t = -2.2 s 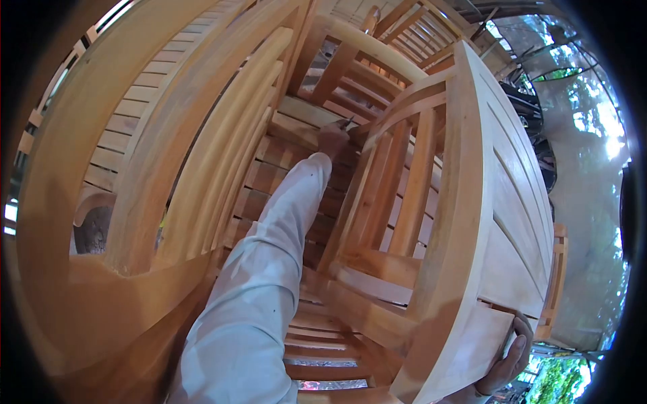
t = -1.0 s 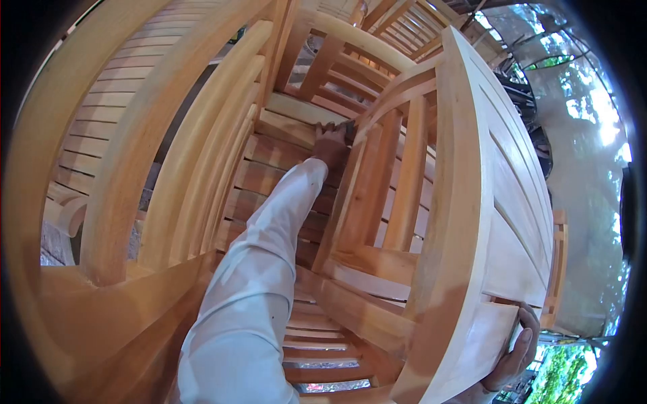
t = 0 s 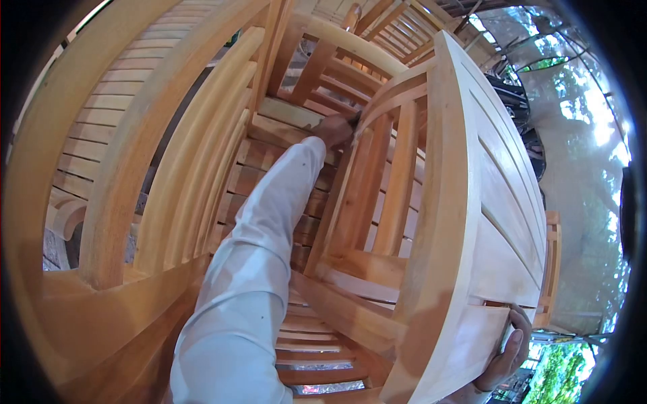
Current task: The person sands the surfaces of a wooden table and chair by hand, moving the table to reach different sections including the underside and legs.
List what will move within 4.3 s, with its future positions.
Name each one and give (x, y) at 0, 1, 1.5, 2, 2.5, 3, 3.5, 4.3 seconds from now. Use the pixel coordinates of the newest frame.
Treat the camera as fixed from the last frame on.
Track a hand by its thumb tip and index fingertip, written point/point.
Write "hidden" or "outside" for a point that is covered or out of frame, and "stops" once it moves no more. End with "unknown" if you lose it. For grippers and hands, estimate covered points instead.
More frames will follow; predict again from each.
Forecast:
small dark piece of sandpaper: (354, 119) (351, 140) (338, 170) (339, 174) (343, 140) (340, 159) (343, 154) (354, 125)
left hand: (359, 131)/(355, 120) (345, 143)/(355, 130) (340, 174)/(346, 157) (340, 177)/(341, 162) (341, 137)/(343, 132) (345, 162)/(346, 150) (342, 152)/(346, 149) (348, 117)/(365, 124)
right hand: (522, 333)/(512, 312) (523, 332)/(513, 313) (526, 328)/(516, 310) (527, 335)/(516, 315) (527, 337)/(516, 322) (527, 338)/(515, 327) stops

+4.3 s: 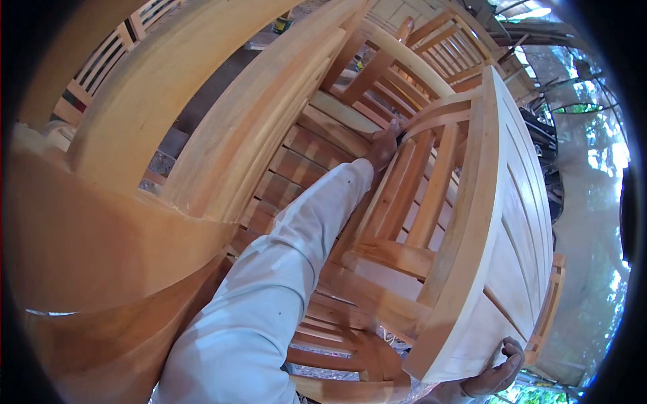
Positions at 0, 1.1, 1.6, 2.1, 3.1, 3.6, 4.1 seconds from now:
small dark piece of sandpaper: (399, 135) (392, 151) (371, 194) (342, 249) (329, 268) stops
left hand: (396, 127)/(409, 137) (397, 155)/(396, 152) (371, 209)/(370, 205) (350, 253)/(356, 250) (332, 277)/(337, 256) (328, 282)/(333, 265) (319, 279)/(331, 260)

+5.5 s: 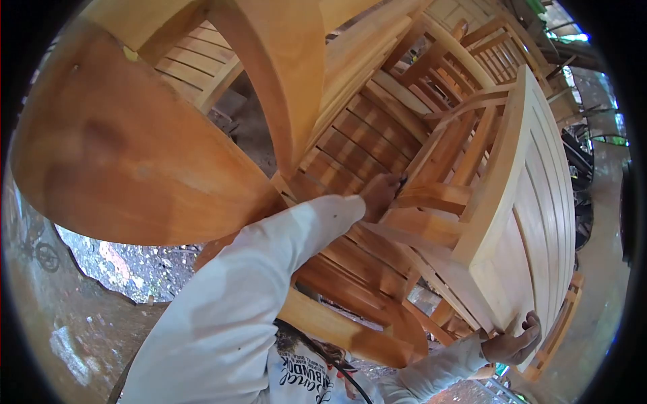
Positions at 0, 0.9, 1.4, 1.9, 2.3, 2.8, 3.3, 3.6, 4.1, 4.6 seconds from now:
small dark piece of sandpaper: (401, 182) (389, 198) (395, 189) (410, 171) (410, 169) (434, 135) (400, 183) (405, 189) (410, 188) (415, 188)
left hand: (400, 183)/(406, 181) (386, 200)/(395, 201) (394, 191)/(401, 189) (411, 171)/(416, 167) (410, 173)/(415, 167) (433, 136)/(431, 137) (401, 188)/(407, 184) (404, 193)/(412, 190) (414, 189)/(420, 185) (416, 190)/(425, 183)
right hand: (538, 330)/(534, 317) (535, 333)/(534, 319) (534, 333)/(532, 320) (535, 333)/(529, 322) (534, 334)/(527, 325) (534, 334)/(526, 325) (533, 333)/(528, 323) (533, 340)/(528, 327) (532, 340)/(525, 328) (530, 335)/(522, 330)

